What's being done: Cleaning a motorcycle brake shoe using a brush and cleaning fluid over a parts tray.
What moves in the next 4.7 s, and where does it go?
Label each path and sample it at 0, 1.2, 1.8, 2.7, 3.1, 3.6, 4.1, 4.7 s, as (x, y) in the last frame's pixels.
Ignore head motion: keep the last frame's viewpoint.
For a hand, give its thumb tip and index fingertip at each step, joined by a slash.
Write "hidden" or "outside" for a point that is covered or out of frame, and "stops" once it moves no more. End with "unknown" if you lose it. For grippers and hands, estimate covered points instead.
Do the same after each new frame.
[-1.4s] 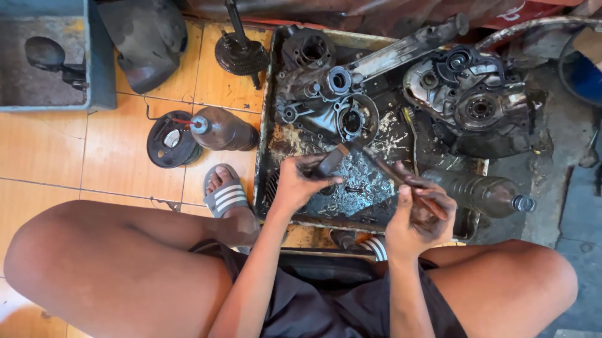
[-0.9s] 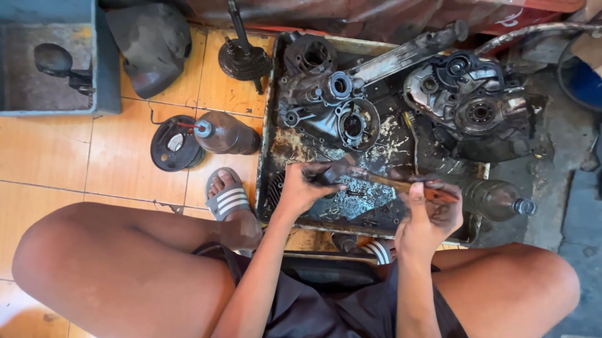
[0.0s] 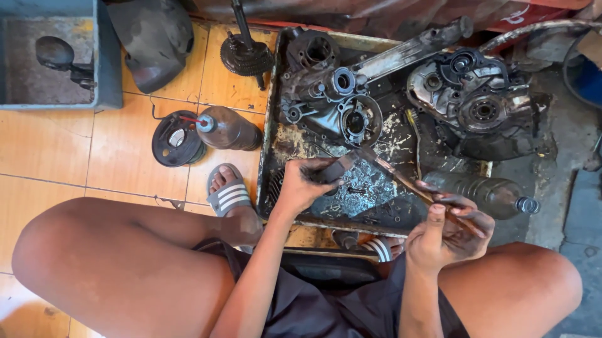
curved dark brake shoe: (334, 169) (317, 167) (315, 169) (334, 169) (339, 175) (328, 173) (329, 178) (323, 172)
orange-handled brush: (416, 190) (387, 199) (392, 190) (403, 188) (414, 192) (413, 188) (406, 192) (413, 190)
left hand: (341, 184)/(337, 163) (315, 150)/(314, 144) (303, 148)/(317, 155) (339, 178)/(337, 172) (345, 181)/(339, 173) (334, 180)/(334, 172) (333, 185)/(344, 180) (335, 178)/(330, 165)
right hand: (440, 198)/(457, 217) (388, 191)/(402, 201) (396, 185)/(408, 196) (428, 194)/(445, 210) (439, 192)/(453, 208) (421, 187)/(437, 202) (430, 192)/(449, 196) (440, 195)/(456, 199)

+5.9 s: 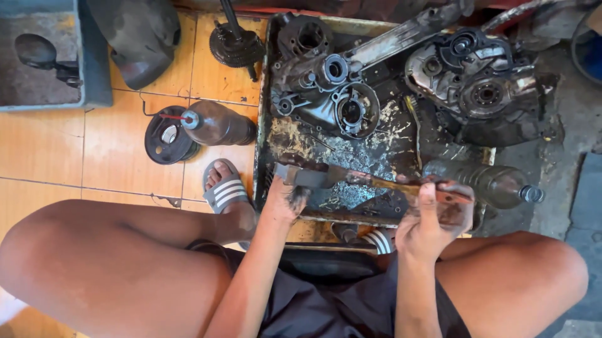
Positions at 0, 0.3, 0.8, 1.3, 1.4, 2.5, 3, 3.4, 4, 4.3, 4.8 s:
curved dark brake shoe: (306, 177) (304, 174) (304, 155) (309, 167) (314, 167) (321, 172) (318, 168) (317, 167) (320, 171) (320, 168) (327, 173)
orange-handled brush: (400, 187) (397, 184) (404, 179) (345, 197) (344, 195) (371, 169) (384, 162) (401, 169) (394, 172) (392, 185) (398, 184)
left hand: (304, 175)/(299, 172) (302, 168)/(296, 167) (294, 155)/(297, 158) (294, 162)/(299, 162) (286, 151)/(308, 144) (323, 199)/(321, 180) (322, 189)/(318, 170) (314, 189)/(301, 168) (319, 202)/(320, 178) (321, 201)/(319, 175) (320, 210)/(320, 176)
right hand: (425, 184)/(444, 192) (423, 182)/(443, 193) (428, 177)/(443, 190) (329, 201)/(333, 188) (327, 199)/(334, 190) (370, 177)/(380, 175) (390, 168)/(399, 166) (408, 170)/(425, 171) (407, 176)/(425, 178) (389, 189)/(408, 192) (389, 187)/(402, 202)

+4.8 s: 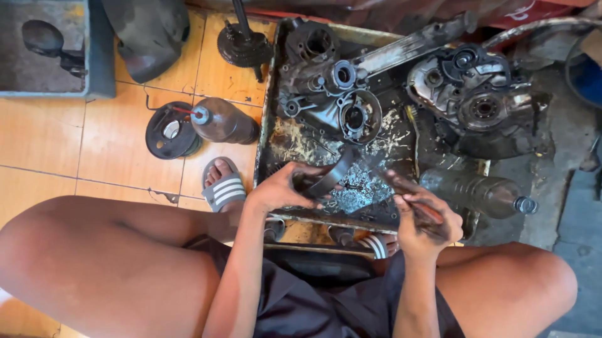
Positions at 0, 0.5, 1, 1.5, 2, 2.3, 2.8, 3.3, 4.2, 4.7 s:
curved dark brake shoe: (331, 177) (333, 178) (335, 175) (335, 175) (331, 177) (332, 173) (337, 172) (325, 160) (327, 174) (325, 173)
orange-handled brush: (402, 191) (389, 206) (396, 198) (384, 192) (397, 190) (389, 195) (399, 189) (417, 177) (410, 180) (411, 177)
left hand: (323, 213)/(324, 179) (336, 209)/(338, 171) (341, 204)/(344, 182) (327, 192)/(337, 185) (325, 189)/(332, 186) (329, 187)/(333, 188) (329, 182)/(335, 182) (304, 173)/(302, 157) (317, 181)/(327, 167) (306, 183)/(320, 168)
right hand: (393, 193)/(405, 208) (377, 204)/(393, 215) (396, 198)/(414, 199) (401, 189)/(416, 193) (402, 185)/(417, 192) (394, 188)/(410, 191) (410, 182)/(427, 188) (433, 173)/(452, 182) stops

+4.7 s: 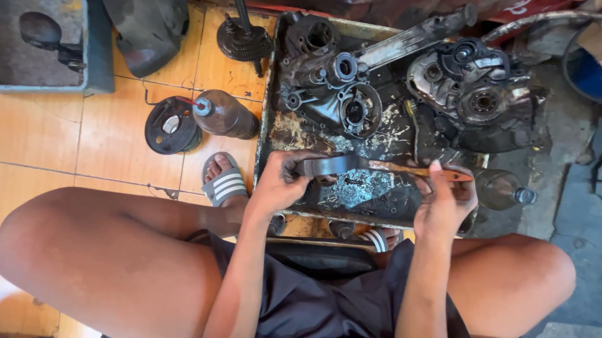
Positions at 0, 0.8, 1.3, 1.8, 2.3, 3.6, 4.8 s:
curved dark brake shoe: (329, 165) (318, 172) (314, 166) (319, 167) (319, 162) (324, 154) (331, 168)
orange-handled brush: (414, 170) (382, 185) (391, 168) (385, 165) (402, 161) (415, 167) (401, 175)
left hand: (311, 176)/(324, 160) (307, 184)/(314, 184) (304, 182)/(307, 178) (305, 180)/(309, 176) (311, 172)/(320, 166) (310, 162)/(311, 151) (315, 175)/(333, 167)
right hand: (438, 165)/(450, 173) (413, 176)/(429, 184) (399, 163)/(412, 168) (399, 156)/(415, 161) (421, 157)/(435, 158) (434, 161)/(448, 170) (422, 168)/(439, 171)

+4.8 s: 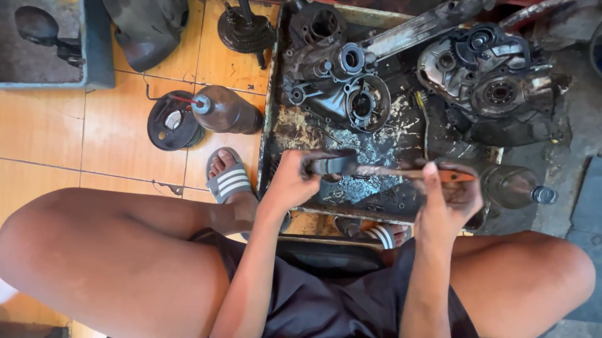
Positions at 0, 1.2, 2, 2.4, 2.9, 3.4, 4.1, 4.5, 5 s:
curved dark brake shoe: (334, 165) (329, 161) (334, 160) (332, 161) (335, 161) (330, 159) (326, 156) stops
orange-handled brush: (407, 173) (435, 180) (417, 156) (415, 160) (421, 163) (398, 172) stops
left hand: (317, 173)/(336, 165) (316, 171)/(332, 161) (320, 170)/(330, 170) (320, 171)/(334, 168) (320, 169)/(340, 161) (317, 167)/(332, 163) (313, 171)/(326, 168) (313, 172)/(322, 168) (315, 166)/(327, 151)
right hand: (430, 165)/(448, 168) (457, 159)/(467, 157) (437, 148)/(452, 157) (432, 151)/(448, 162) (444, 156)/(458, 165) (419, 167)/(428, 171) (405, 172)/(418, 182) (408, 172)/(420, 180) (414, 173)/(424, 182)

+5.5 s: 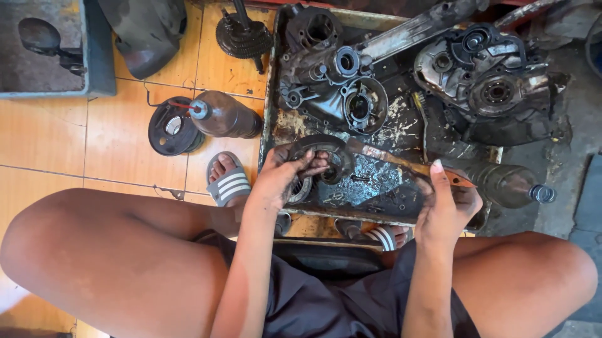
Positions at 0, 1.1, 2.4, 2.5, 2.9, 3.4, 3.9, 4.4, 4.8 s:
curved dark brake shoe: (325, 146) (330, 147) (310, 144) (311, 146) (310, 156) (317, 159) (317, 158) (321, 153) (320, 158)
orange-handled brush: (411, 166) (402, 164) (402, 167) (406, 166) (401, 170) (382, 174) (397, 161) (407, 161) (414, 164)
left hand: (310, 154)/(314, 151) (310, 154)/(310, 153) (307, 155)/(286, 143) (310, 157)/(289, 145) (321, 161)/(307, 153) (318, 159)/(315, 163) (316, 158)/(314, 161) (313, 159)/(314, 153) (313, 163)/(317, 159)
right hand: (435, 165)/(450, 176) (417, 158)/(435, 170) (424, 165)/(433, 175) (424, 165)/(433, 175) (425, 168)/(437, 175) (412, 172)/(422, 172) (418, 162)/(429, 169) (425, 156)/(440, 163) (444, 156)/(444, 162)

